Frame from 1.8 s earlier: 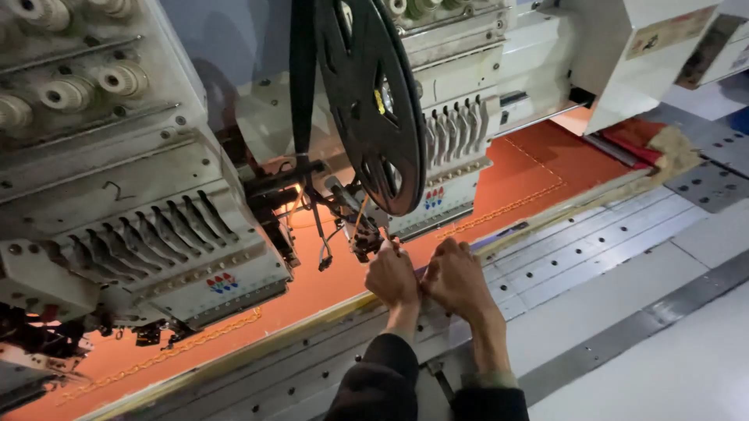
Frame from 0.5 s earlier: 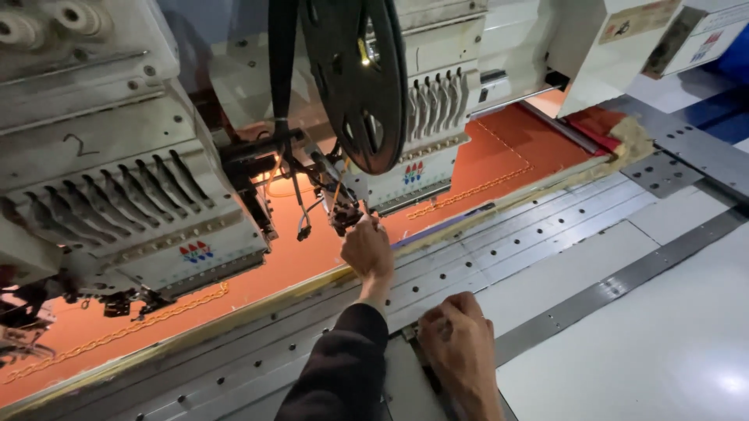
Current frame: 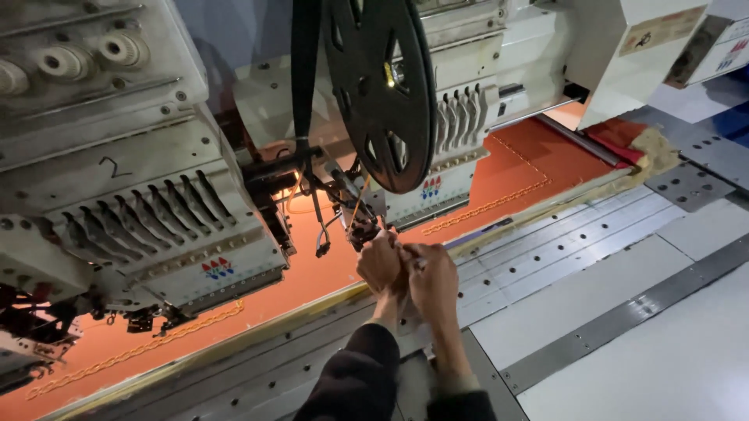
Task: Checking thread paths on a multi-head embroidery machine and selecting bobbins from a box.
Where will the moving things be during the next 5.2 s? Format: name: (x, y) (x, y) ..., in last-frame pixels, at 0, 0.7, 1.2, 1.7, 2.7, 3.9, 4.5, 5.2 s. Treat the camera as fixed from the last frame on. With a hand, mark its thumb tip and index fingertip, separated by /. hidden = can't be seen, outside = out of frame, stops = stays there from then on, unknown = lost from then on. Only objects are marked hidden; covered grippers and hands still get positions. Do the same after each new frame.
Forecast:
left hand: (395, 243)/(395, 243) (386, 243)/(388, 246) (376, 246)/(384, 254) (344, 258)/(350, 253) (271, 279)/(285, 283) (381, 314)/(387, 330) outside outside
right hand: (401, 250)/(400, 250) (400, 253)/(396, 255) (434, 387)/(421, 374) (441, 285)/(435, 294) (370, 229)/(374, 234) (383, 226)/(369, 222) outside outside

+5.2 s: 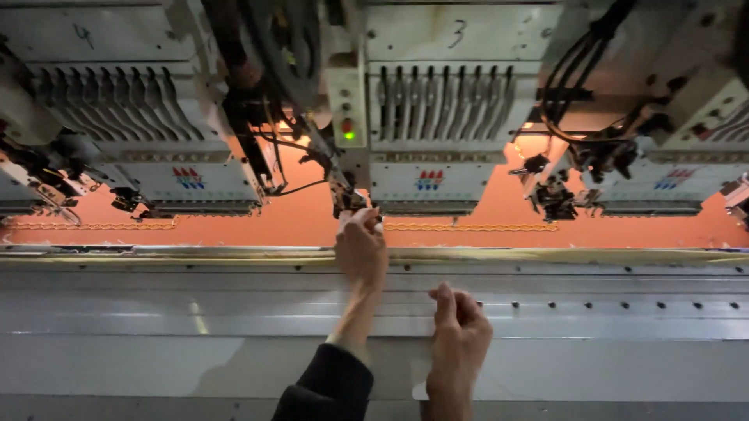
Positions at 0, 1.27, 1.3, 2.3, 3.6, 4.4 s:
thin gold thread ends: hidden (447, 227) (446, 224) hidden (546, 265) (542, 266)
left hand: (373, 222)/(375, 211) (441, 204)/(444, 212) (444, 196)/(450, 202) (493, 263)/(500, 260) (493, 238)/(488, 227) (484, 240)/(483, 227)
right hand: (446, 286)/(428, 297) (454, 244)/(440, 241) (453, 242)/(438, 238) (564, 275)/(549, 270) (556, 270)/(540, 263) (552, 271)/(536, 261)

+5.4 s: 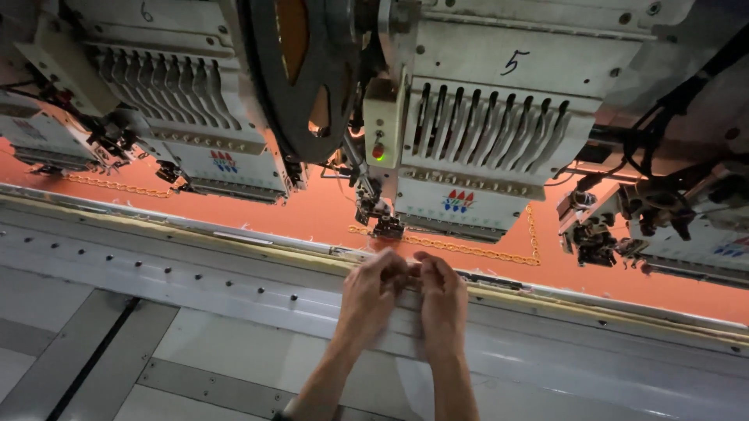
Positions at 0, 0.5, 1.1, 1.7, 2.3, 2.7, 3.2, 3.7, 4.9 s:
thin gold thread ends: (413, 262) (417, 255) (417, 244) hidden hidden hidden hidden hidden hidden
left hand: (394, 284)/(405, 274) (392, 247)/(400, 243) (432, 196)/(440, 202) outside unknown
right hand: (426, 265)/(414, 256) (429, 268)/(417, 258) (423, 252)/(417, 258) outside unknown

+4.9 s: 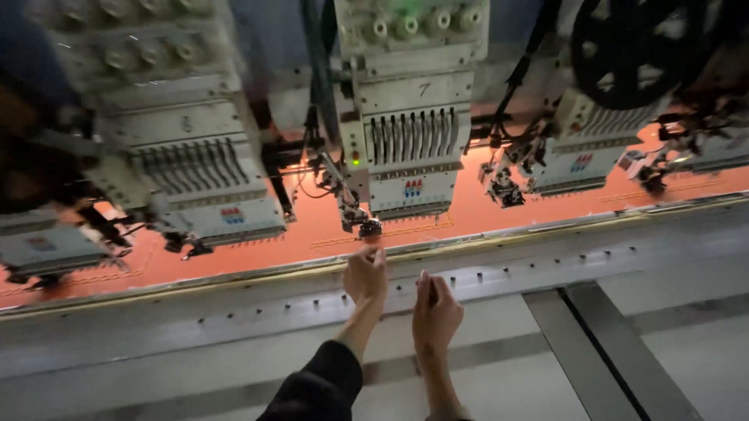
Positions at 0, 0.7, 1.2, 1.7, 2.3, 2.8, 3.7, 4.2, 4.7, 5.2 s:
thin gold thread ends: hidden (415, 242) (392, 230) (401, 226) hidden hidden (344, 243) (316, 251) (316, 270) (336, 279)
left hand: (379, 251)/(383, 252) (375, 222)/(380, 221) (386, 250)/(392, 249) (400, 204)/(411, 213) (374, 228)/(379, 218) (312, 247)/(319, 241) (301, 236)/(308, 234) (310, 295)/(319, 288) (317, 216)/(326, 220) (320, 237)/(322, 228)
right hand: (426, 275)/(418, 291) (416, 238)/(409, 252) (392, 226)/(388, 232) (410, 234)/(398, 230) (402, 241)/(391, 235) (354, 248)/(344, 244) (353, 251)/(339, 243) (321, 256)/(318, 255) (328, 273)/(319, 275) (349, 283)/(338, 291)

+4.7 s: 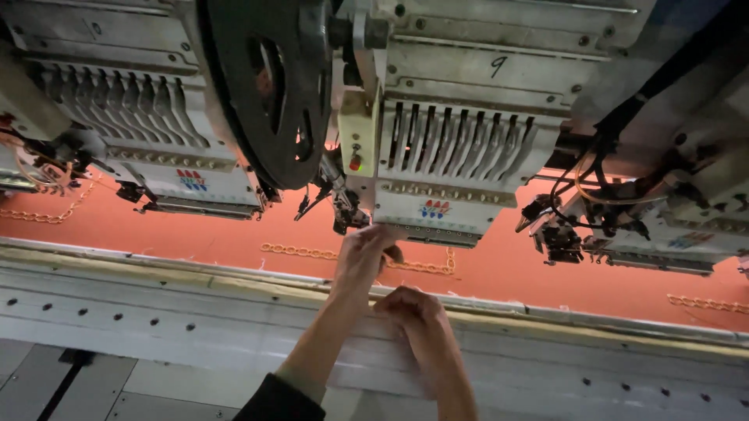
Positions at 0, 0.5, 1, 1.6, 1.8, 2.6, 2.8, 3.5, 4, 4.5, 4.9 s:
thin gold thread ends: (377, 306) (397, 322) (401, 302) (426, 306) (460, 320) (429, 303) (409, 310) (425, 349) hidden hidden hidden
left hand: (397, 232)/(407, 241) (388, 256)/(392, 242) (387, 245)/(386, 252) (422, 293)/(423, 304) (392, 250)/(395, 248) (433, 404)/(440, 397) (406, 282)/(417, 310) (415, 247)/(405, 264) outside outside unknown
right hand: (389, 312)/(378, 313) (414, 336)/(397, 341) (419, 306)/(405, 307) (443, 296)/(397, 332) (465, 315)/(455, 353) (435, 311)/(421, 303) (427, 326)/(410, 313) (438, 354)/(425, 357) outside unknown

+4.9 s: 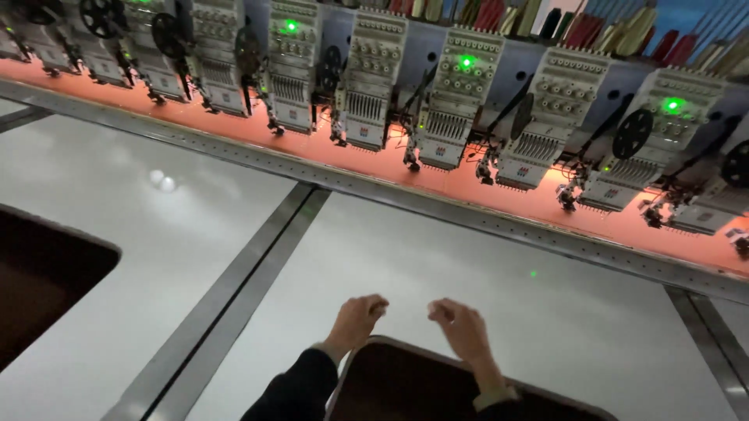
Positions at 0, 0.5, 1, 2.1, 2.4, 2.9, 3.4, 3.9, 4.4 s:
left hand: (383, 309)/(387, 305) (213, 385)/(220, 359) (168, 325)/(170, 295) (286, 173)/(290, 176) (337, 154)/(344, 151) (346, 150)/(343, 148) (344, 153)/(345, 153) (345, 138)/(344, 139) (292, 162)/(297, 164)
right hand: (431, 306)/(427, 312) (286, 360)/(317, 322) (220, 311)/(251, 294) (291, 197)/(293, 204) (339, 159)/(337, 168) (340, 161)/(338, 171) (343, 162)/(340, 171) (341, 165)/(338, 173) (322, 173)/(323, 176)

